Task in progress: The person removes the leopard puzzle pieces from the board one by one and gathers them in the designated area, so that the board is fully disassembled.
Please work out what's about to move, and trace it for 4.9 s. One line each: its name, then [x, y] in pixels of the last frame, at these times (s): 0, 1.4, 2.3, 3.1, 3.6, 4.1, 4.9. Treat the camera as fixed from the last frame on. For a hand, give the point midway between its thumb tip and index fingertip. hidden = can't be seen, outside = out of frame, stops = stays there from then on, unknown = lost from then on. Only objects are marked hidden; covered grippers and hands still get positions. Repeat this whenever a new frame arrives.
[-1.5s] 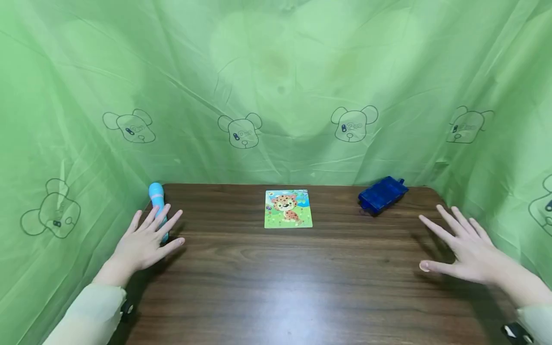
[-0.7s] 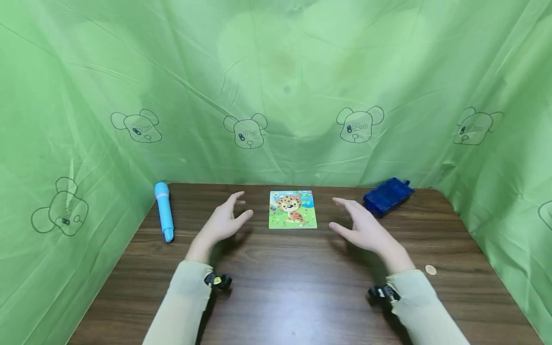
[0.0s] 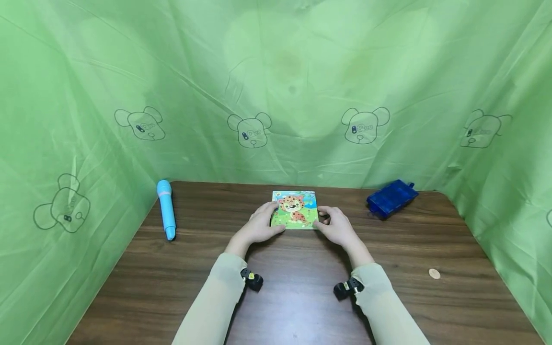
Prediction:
leopard puzzle board: [294, 210] [286, 235] stops
blue and green corner puzzle piece: [309, 199] [309, 199] [311, 210] [307, 213] [305, 215] [305, 215] [305, 211]
left hand: [280, 215] [268, 233] stops
right hand: [316, 216] [306, 232] [300, 225] stops

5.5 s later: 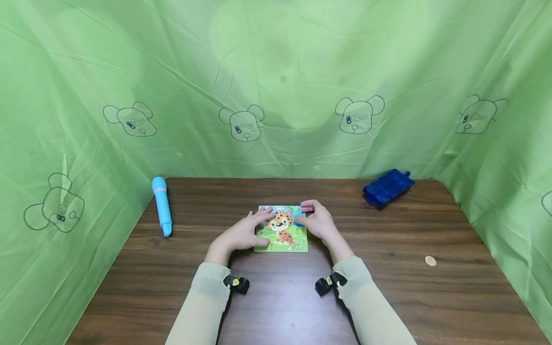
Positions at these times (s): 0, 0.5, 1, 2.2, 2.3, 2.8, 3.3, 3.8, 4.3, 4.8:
blue and green corner puzzle piece: [298, 215] [299, 215] [298, 214] [313, 213] [319, 215] [370, 220] [379, 220] stops
right hand: [297, 213] [296, 214] [297, 214] [317, 210] [325, 212] [377, 217] [385, 220] stops

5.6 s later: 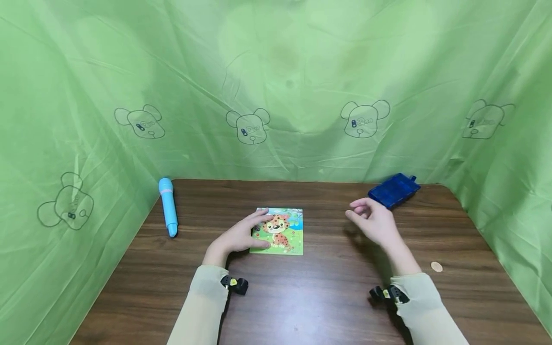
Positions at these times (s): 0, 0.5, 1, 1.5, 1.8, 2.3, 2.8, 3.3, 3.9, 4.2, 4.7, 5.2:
right hand: [348, 211] [295, 213] [285, 216] [284, 220] [282, 221] [281, 221] [282, 221] stops

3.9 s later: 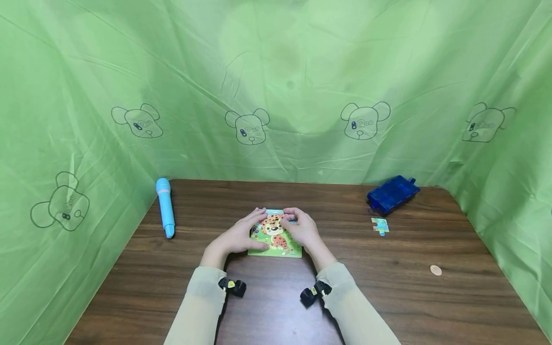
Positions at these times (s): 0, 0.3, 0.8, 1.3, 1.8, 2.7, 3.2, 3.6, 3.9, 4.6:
orange spotted edge puzzle piece: [275, 218] [275, 218] [275, 218] [276, 217] [280, 214] [321, 215] [356, 214] [357, 221] stops
right hand: [281, 217] [281, 219] [281, 220] [283, 219] [286, 216] [328, 217] [364, 216] [365, 223] stops

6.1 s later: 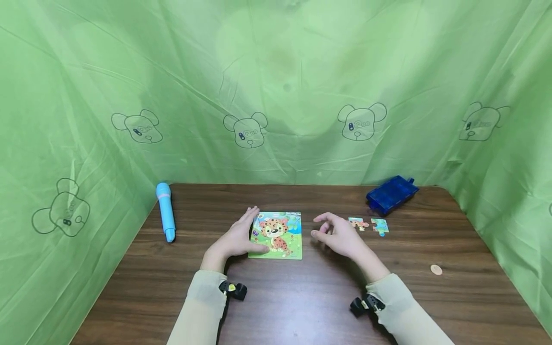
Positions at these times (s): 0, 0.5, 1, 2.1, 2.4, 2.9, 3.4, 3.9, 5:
right hand: [313, 228] [279, 220] [269, 223] [267, 226] [265, 226] [266, 226] [264, 225] [266, 223] [265, 220]

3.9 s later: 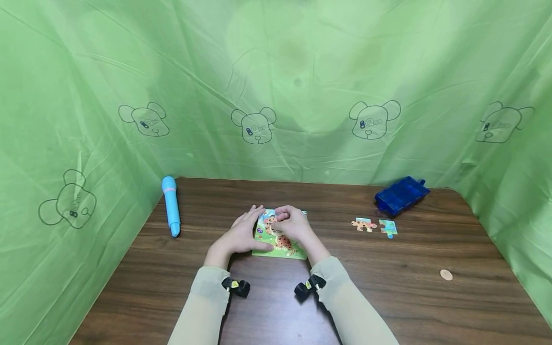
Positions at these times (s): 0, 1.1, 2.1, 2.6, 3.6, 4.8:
sky and leopard ear corner puzzle piece: [270, 218] [269, 217] [294, 204] [321, 209] [340, 219] [340, 221]
right hand: [272, 221] [271, 218] [297, 204] [326, 209] [345, 219] [345, 223]

